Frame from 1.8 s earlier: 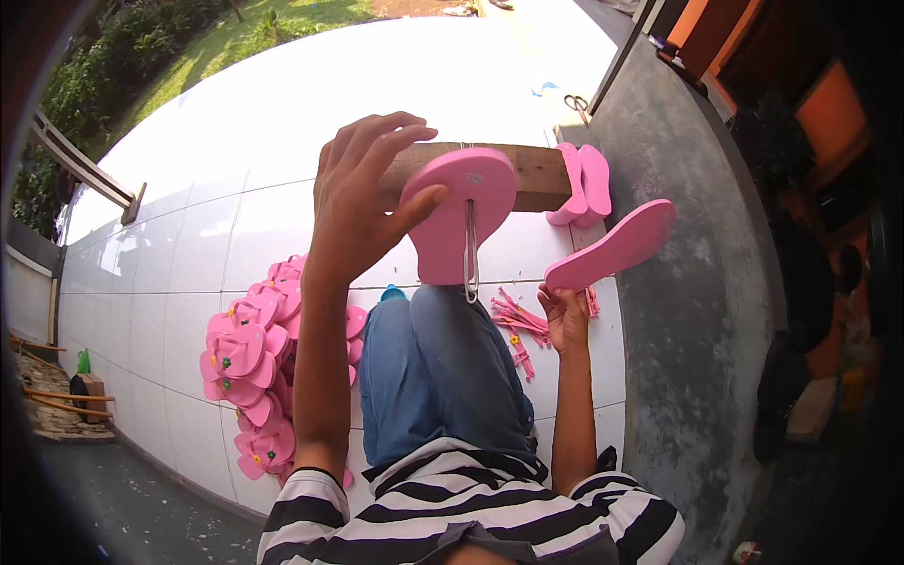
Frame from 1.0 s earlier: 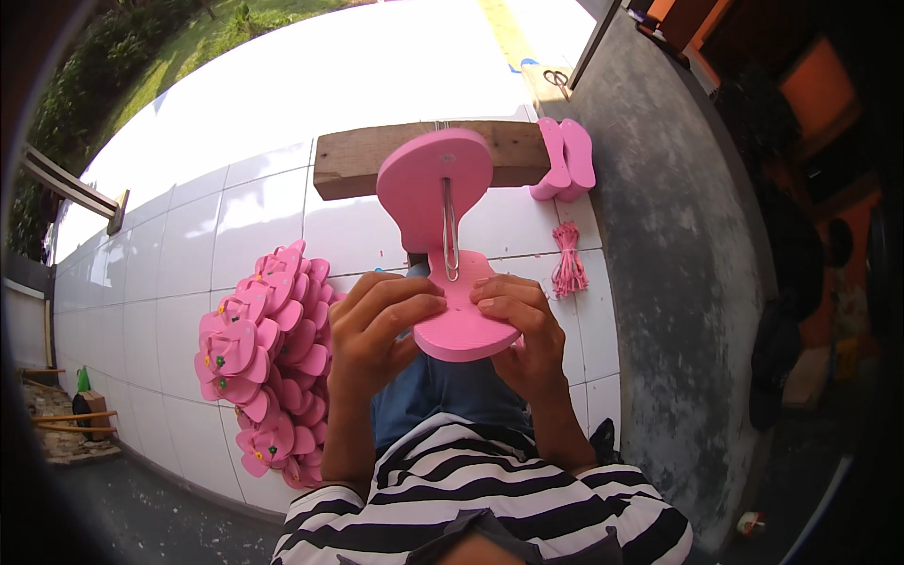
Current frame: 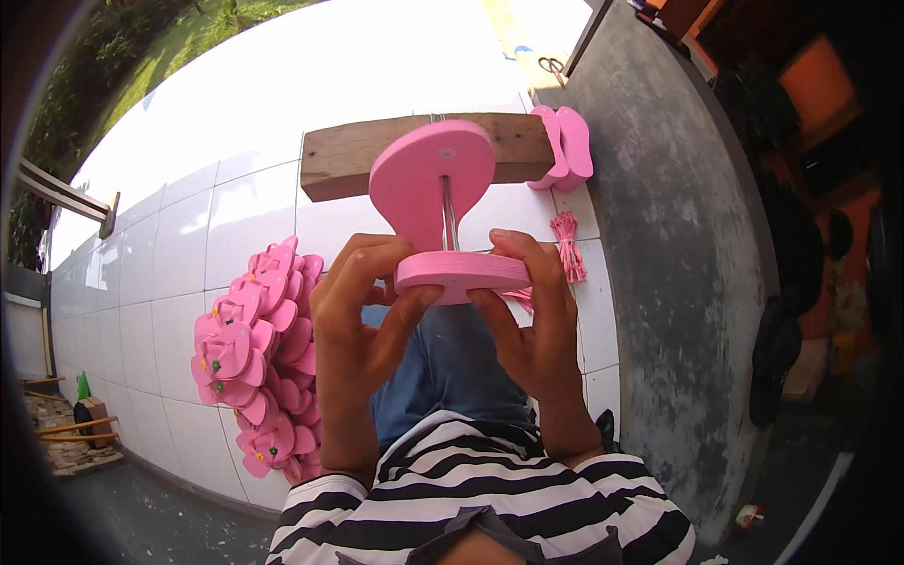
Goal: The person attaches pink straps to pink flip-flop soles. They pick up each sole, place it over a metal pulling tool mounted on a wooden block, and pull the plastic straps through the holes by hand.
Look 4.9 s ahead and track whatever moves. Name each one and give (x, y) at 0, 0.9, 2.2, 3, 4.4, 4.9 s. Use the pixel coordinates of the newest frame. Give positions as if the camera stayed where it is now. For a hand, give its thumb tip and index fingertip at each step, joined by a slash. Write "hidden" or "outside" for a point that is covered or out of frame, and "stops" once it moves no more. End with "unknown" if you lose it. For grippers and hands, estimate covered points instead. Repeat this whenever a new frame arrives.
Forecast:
pink flip-flop sole: (462, 275) (452, 196) (447, 203) stops
small blue cup: hidden hidden (381, 268) (388, 277) (397, 293) (384, 259)
left hand: (440, 285)/(418, 254) (431, 248)/(413, 237) (401, 286)/(373, 260) (406, 282)/(372, 272) (408, 311)/(380, 280) (394, 271)/(370, 257)
right hand: (472, 293)/(494, 236) (443, 250)/(462, 234) (536, 351)/(546, 344) (543, 312)/(545, 301) (454, 331)/(424, 302) (523, 333)/(486, 255)

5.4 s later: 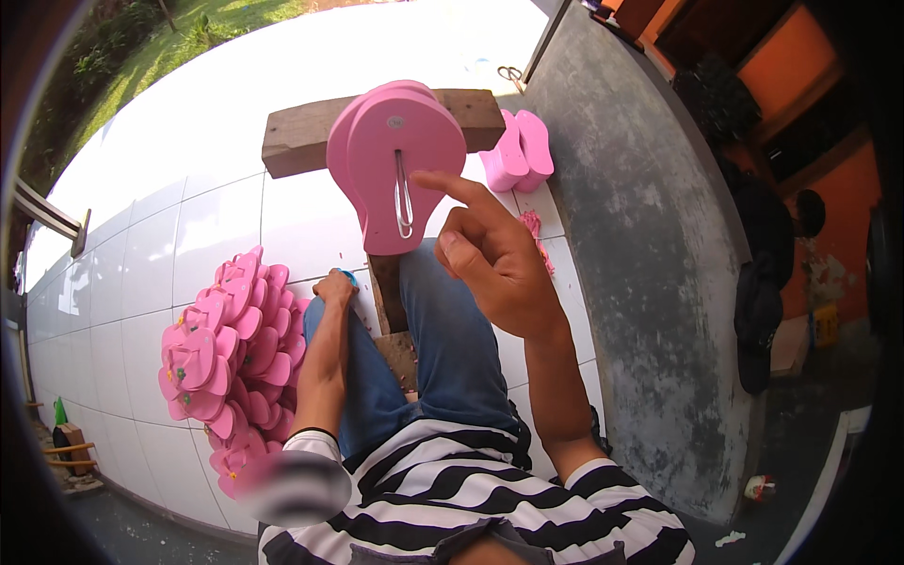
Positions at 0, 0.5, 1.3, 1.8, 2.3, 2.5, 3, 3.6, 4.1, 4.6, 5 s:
pink strap with green flower: hidden hidden hidden hidden hidden hidden hidden (481, 304) (521, 294) (448, 302) (377, 323)
pink strap with yellow flower: hidden hidden hidden hidden hidden hidden hidden (479, 299) (535, 286) (547, 276) (426, 417)
left hand: (353, 289)/(333, 275) (351, 280)/(332, 265) (348, 295)/(339, 280) (330, 303)/(331, 288) (343, 296)/(350, 282) (344, 295)/(350, 284) (341, 294)/(349, 284) (343, 289)/(351, 281) (488, 298)/(486, 290) (438, 260)/(461, 268) (369, 296)/(391, 293)
right hand: (452, 239)/(420, 184) (434, 235)/(404, 185) (450, 237)/(408, 198) (407, 251)/(393, 197) (471, 257)/(471, 231) (435, 245)/(434, 214) (411, 268)/(408, 250) (484, 316)/(491, 315) (520, 303)/(507, 292) (547, 277)/(526, 264) (431, 308)/(423, 286)

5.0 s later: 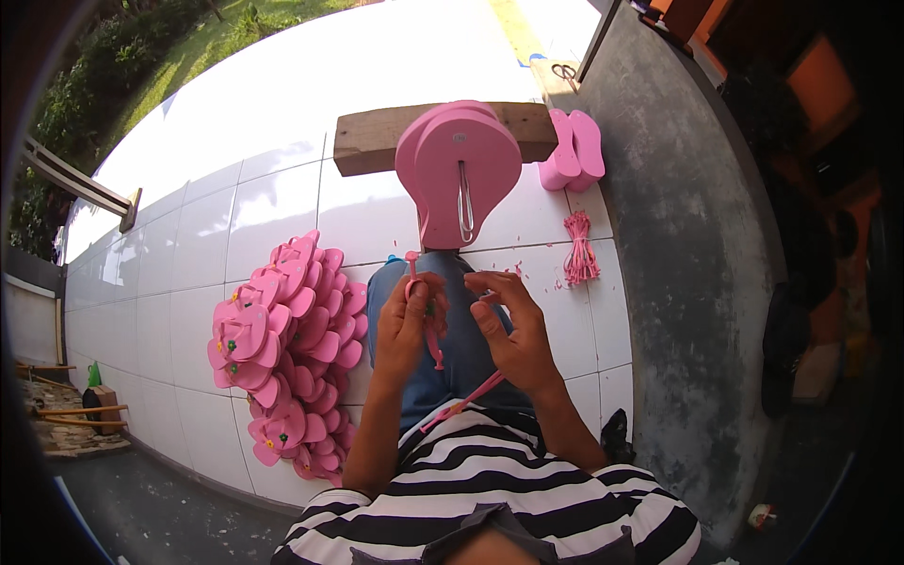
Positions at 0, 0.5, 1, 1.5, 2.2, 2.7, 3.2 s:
pink flip-flop sole: (462, 175) (462, 175) (464, 174) (462, 173) (456, 182) (464, 199) (475, 357)
pink strap with green flower: (425, 311) (491, 236) (488, 253) (584, 243) (595, 256) (481, 257) (474, 407)
left hand: (419, 286)/(440, 284) (439, 250)/(431, 212) (436, 165)/(430, 127) (446, 153)/(439, 128) (458, 151)/(464, 126) (455, 183)/(455, 159) (466, 362)/(451, 330)
right hand: (476, 301)/(470, 280) (490, 237)/(491, 212) (474, 254)/(481, 245) (500, 225)/(488, 204) (495, 236)/(489, 225) (480, 197)/(486, 156) (468, 367)/(486, 338)

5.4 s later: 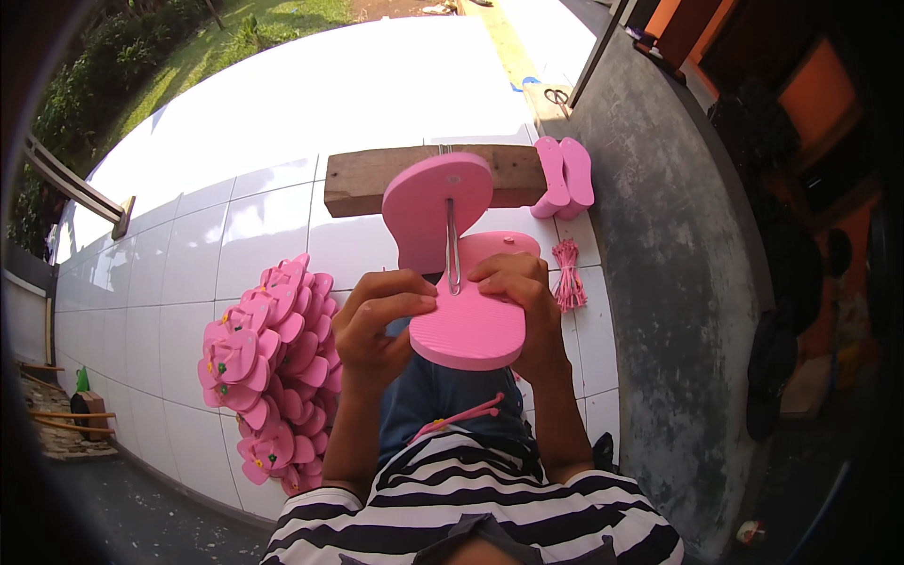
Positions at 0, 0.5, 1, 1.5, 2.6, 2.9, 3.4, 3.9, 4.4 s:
pink flip-flop sole: (476, 304) (468, 199) (465, 220) (465, 220) (465, 220) (465, 220) (465, 220) (462, 221) (470, 242)
pink strap with green flower: hidden hidden (487, 302) (485, 342) (460, 342) (461, 321) (461, 311) (460, 313) (468, 304)
left hand: (441, 313)/(424, 297) (443, 220)/(424, 204) (468, 300)/(468, 289) (477, 363)/(488, 346) (441, 335)/(448, 338) (429, 300)/(435, 295) (407, 185)/(401, 150) (441, 208)/(436, 176) (441, 250)/(431, 221)
right hand: (463, 313)/(484, 283) (461, 236)/(530, 182) (501, 303)/(499, 308) (488, 382)/(481, 387) (456, 348)/(454, 323) (463, 317)/(467, 299) (460, 294)/(470, 284) (455, 289)/(458, 275) (475, 286)/(483, 261)

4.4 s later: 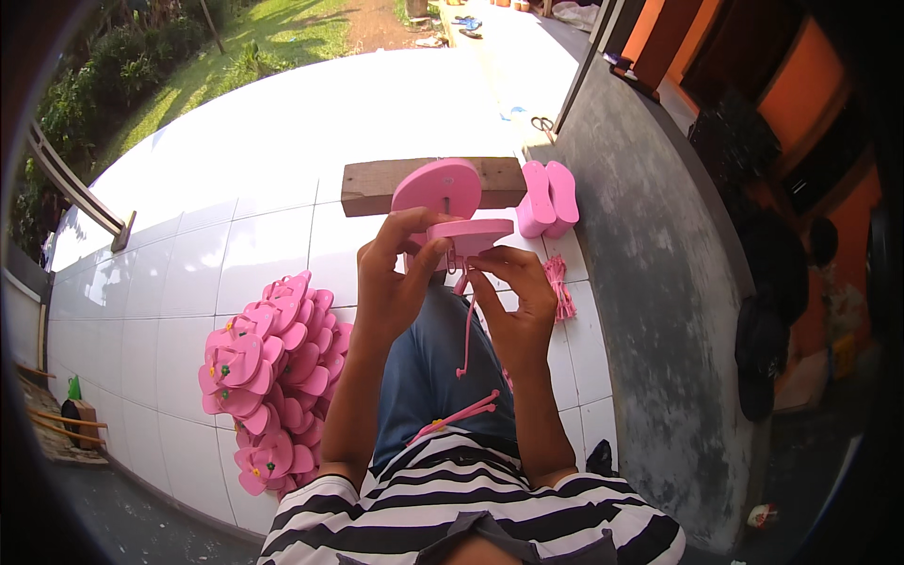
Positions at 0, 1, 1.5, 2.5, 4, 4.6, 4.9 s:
pink flip-flop sole: (466, 237) (497, 412) (460, 366) (437, 296) (431, 221) stops
pink strap with green flower: (466, 290) (475, 491) (439, 411) (422, 345) (499, 314) (470, 272) (455, 276)
left hand: (443, 237)/(434, 215) (478, 371)/(493, 356) (444, 319)/(442, 305) (457, 307)/(417, 284) (493, 328)/(496, 318) (386, 241)/(374, 212) (423, 195)/(413, 176)
right hand: (471, 273)/(478, 252) (475, 399)/(480, 360) (442, 368)/(458, 353) (462, 299)/(472, 276) (526, 312)/(510, 310) (485, 254)/(469, 286) (468, 261)/(447, 282)

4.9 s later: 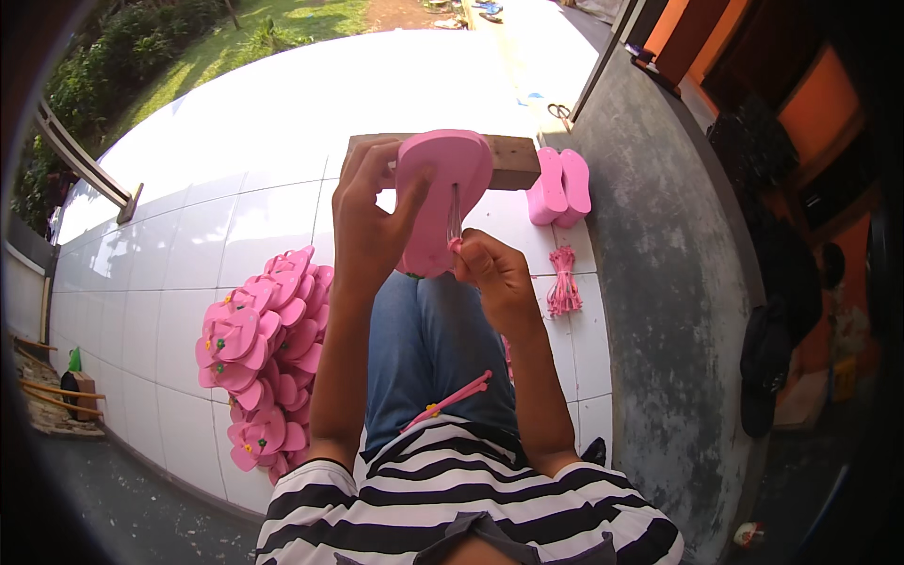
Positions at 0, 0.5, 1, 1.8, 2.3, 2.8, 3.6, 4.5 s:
pink flip-flop sole: (438, 201) (442, 200) (438, 212) (441, 405) (441, 361) (559, 349) (564, 369) (564, 369)
pink strap with green flower: (455, 258) (443, 262) (438, 274) (460, 468) (457, 438) (555, 358) (560, 376) (560, 376)
pink strap with yellow flower: (444, 404) (444, 404) (444, 404) (444, 404) (444, 404) (446, 407) (400, 342) (466, 248)
left hand: (428, 170)/(418, 150) (434, 177)/(421, 160) (424, 184)/(419, 172) (431, 369)/(412, 348) (402, 300)/(397, 287) (440, 430)/(432, 415) (393, 344)/(380, 336) (404, 253)/(409, 241)
right hand: (471, 243)/(448, 264) (462, 243)/(442, 258) (472, 236)/(450, 253) (462, 371)/(463, 334) (475, 361)/(465, 339) (567, 372)/(560, 371) (453, 354)/(435, 346) (473, 260)/(471, 239)

